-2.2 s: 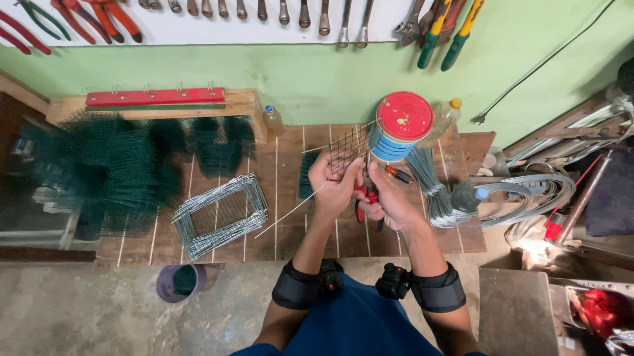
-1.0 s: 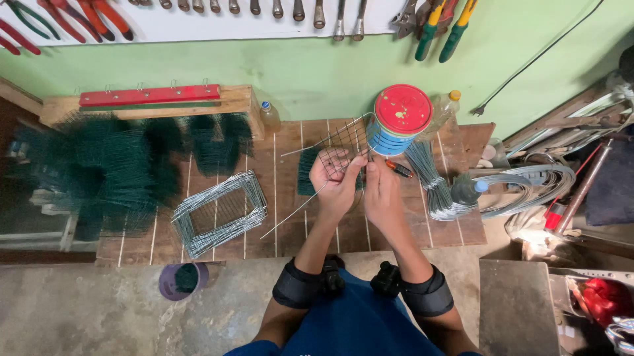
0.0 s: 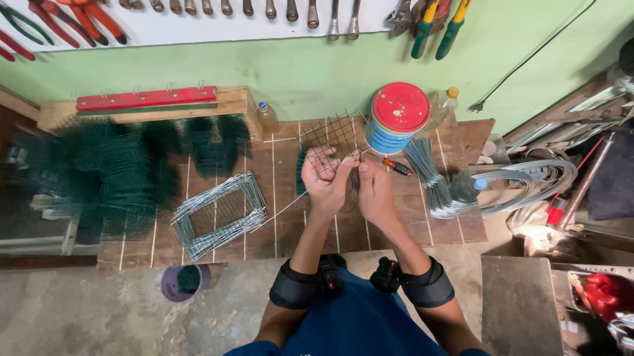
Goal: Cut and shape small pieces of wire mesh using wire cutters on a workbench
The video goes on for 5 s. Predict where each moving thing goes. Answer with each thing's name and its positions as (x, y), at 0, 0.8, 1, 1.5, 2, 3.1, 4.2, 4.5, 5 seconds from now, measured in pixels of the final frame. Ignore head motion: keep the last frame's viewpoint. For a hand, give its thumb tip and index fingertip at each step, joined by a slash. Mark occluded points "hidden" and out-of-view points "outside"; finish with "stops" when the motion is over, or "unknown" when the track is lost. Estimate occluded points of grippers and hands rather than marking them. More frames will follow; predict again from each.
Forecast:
small mesh piece on bent wire frame: (332, 144) (347, 144) (345, 140) (340, 128) (338, 128) (337, 128) (337, 130) (341, 131) (343, 133)
red and black wire cutters: (356, 178) (407, 141) (402, 146) (383, 150) (386, 153) (386, 154) (388, 158) (395, 158) (395, 153)
left hand: (349, 159)/(335, 150) (354, 166)/(348, 150) (344, 155)/(324, 132) (347, 157)/(335, 132) (350, 157)/(338, 138) (348, 157)/(336, 146) (347, 157)/(338, 150) (349, 158)/(333, 140) (352, 161)/(331, 134)
right hand: (363, 163)/(358, 179) (388, 132)/(382, 125) (384, 138)/(381, 138) (374, 165)/(359, 152) (372, 163)/(366, 150) (362, 159)/(366, 152) (357, 161)/(368, 152) (377, 152)/(386, 133) (374, 150)/(378, 132)

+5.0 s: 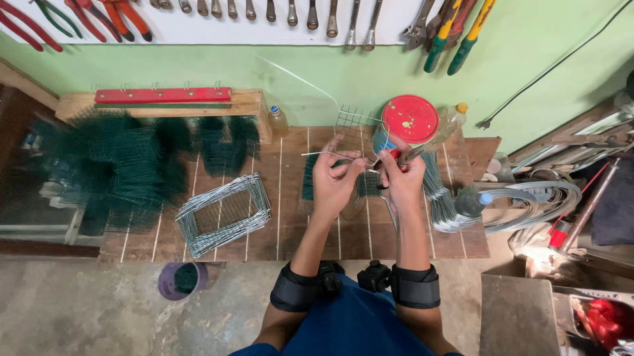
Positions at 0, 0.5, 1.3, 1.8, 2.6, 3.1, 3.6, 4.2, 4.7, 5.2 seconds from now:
small mesh piece on bent wire frame: (352, 135) (350, 135) (353, 139) (349, 136) (347, 136) (347, 136) (347, 136) (351, 142) (351, 138) (332, 136)
red and black wire cutters: (402, 156) (403, 156) (401, 158) (396, 162) (385, 172) (389, 163) (394, 165) (386, 169) (386, 170) (377, 165)
left hand: (360, 162)/(340, 135) (360, 162)/(352, 145) (363, 166)/(358, 150) (356, 163)/(348, 150) (358, 162)/(349, 143) (356, 162)/(350, 148) (357, 162)/(350, 152) (359, 165)/(355, 156) (357, 162)/(353, 154) (345, 156)/(337, 149)
right hand: (382, 153)/(387, 136) (383, 152)/(387, 142) (385, 152)/(386, 146) (376, 157)/(387, 139) (381, 174)/(372, 159) (372, 171)/(369, 159) (363, 166)/(377, 156) (365, 169)/(367, 169) (367, 163)/(371, 167) (365, 161)/(362, 161)

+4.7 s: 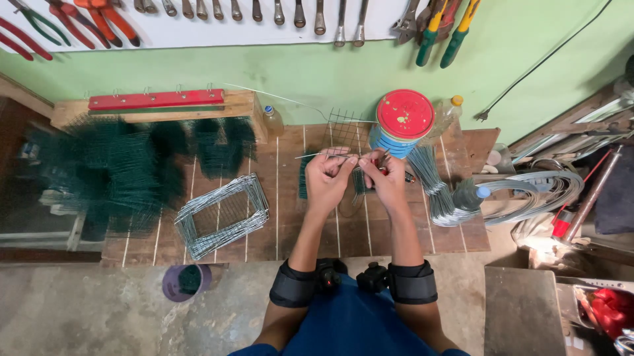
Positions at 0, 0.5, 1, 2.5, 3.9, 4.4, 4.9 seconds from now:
small mesh piece on bent wire frame: (346, 134) (326, 133) (326, 132) (327, 130) (328, 136) (310, 125) (276, 108)
red and black wire cutters: (381, 166) (372, 162) (352, 157) (369, 158) (361, 165) (343, 155) (308, 139)
left hand: (352, 159)/(348, 151) (340, 153)/(332, 146) (341, 151)/(332, 150) (341, 155)/(331, 152) (342, 159)/(334, 155) (326, 147)/(314, 146) (289, 129)/(279, 128)
right hand: (362, 160)/(366, 164) (359, 158)/(357, 158) (352, 159)/(353, 169) (353, 164)/(361, 149) (348, 162)/(354, 159) (334, 150)/(335, 152) (298, 134)/(298, 132)

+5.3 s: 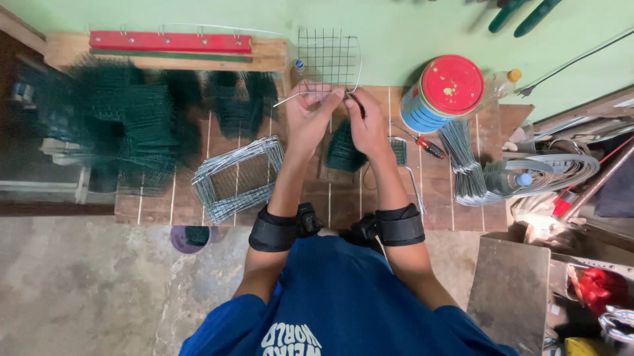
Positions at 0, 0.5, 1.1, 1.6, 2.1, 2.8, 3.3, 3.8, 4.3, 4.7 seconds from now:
small mesh piece on bent wire frame: (328, 62) (337, 70) (346, 89) (341, 75) (340, 73) (338, 74) (327, 74) (327, 70) (330, 51) (329, 51)
red and black wire cutters: (358, 106) (367, 109) (371, 115) (369, 113) (368, 111) (372, 102) (356, 103) (354, 106) (350, 81) (350, 99)
left hand: (338, 92)/(327, 88) (347, 97)/(335, 96) (353, 104)/(344, 104) (348, 101)/(338, 99) (347, 105)/(341, 101) (347, 99)/(339, 98) (340, 96)/(330, 96) (336, 92)/(326, 91) (342, 74)/(334, 70) (335, 75)/(326, 73)
right hand: (347, 99)/(348, 101) (355, 108)/(362, 97) (356, 113)/(361, 100) (357, 113)/(362, 100) (355, 113)/(357, 102) (355, 105)/(364, 91) (347, 100)/(353, 103) (346, 98)/(343, 99) (349, 82)/(347, 99) (341, 97)/(345, 98)

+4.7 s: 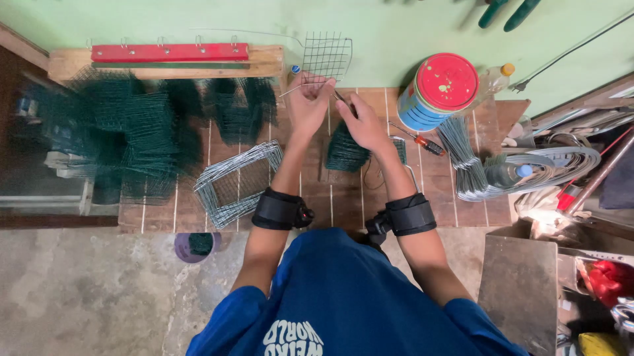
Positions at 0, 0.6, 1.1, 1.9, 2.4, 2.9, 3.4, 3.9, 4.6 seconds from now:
small mesh piece on bent wire frame: (325, 58) (335, 91) (341, 93) (350, 86) (340, 88) (329, 93) (338, 72) (347, 66) (351, 37)
red and black wire cutters: (348, 105) (364, 118) (368, 122) (375, 116) (365, 115) (357, 115) (363, 89) (367, 89) (376, 83)
left hand: (332, 81)/(323, 79) (333, 113)/(324, 110) (334, 118)/(331, 112) (346, 122)/(339, 95) (337, 119)/(331, 98) (321, 112)/(317, 98) (329, 88)/(324, 81) (337, 79)/(335, 70) (342, 53)/(340, 46)
right hand: (339, 103)/(343, 104) (349, 116)/(353, 113) (354, 118)/(355, 125) (361, 111)/(362, 122) (352, 112)/(355, 124) (345, 114)/(355, 121) (352, 91)/(362, 100) (355, 90)/(360, 97) (367, 78)/(368, 84)

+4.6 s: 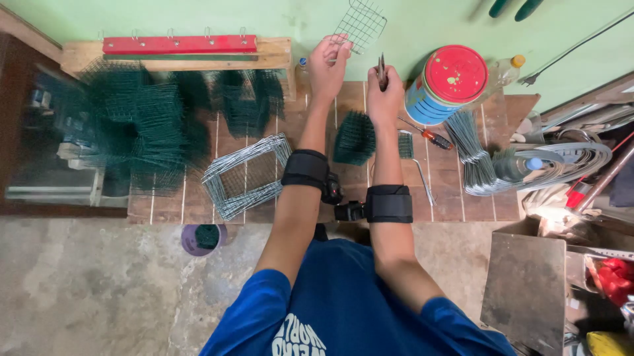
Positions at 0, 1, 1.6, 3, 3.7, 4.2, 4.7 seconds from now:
small mesh piece on bent wire frame: (358, 28) (290, 25) (276, 46) (333, 56) (367, 21) stops
red and black wire cutters: (382, 75) (425, 75) (436, 70) (365, 111) (351, 140) stops
left hand: (348, 44)/(346, 37) (289, 44)/(282, 42) (276, 63)/(270, 61) (332, 75)/(327, 71) (361, 39)/(356, 34) stops
right hand: (373, 69)/(373, 76) (420, 59)/(417, 72) (432, 52)/(427, 64) (357, 113)/(357, 101) (343, 159)/(337, 138) (342, 161)/(336, 140) (336, 160)/(329, 140)

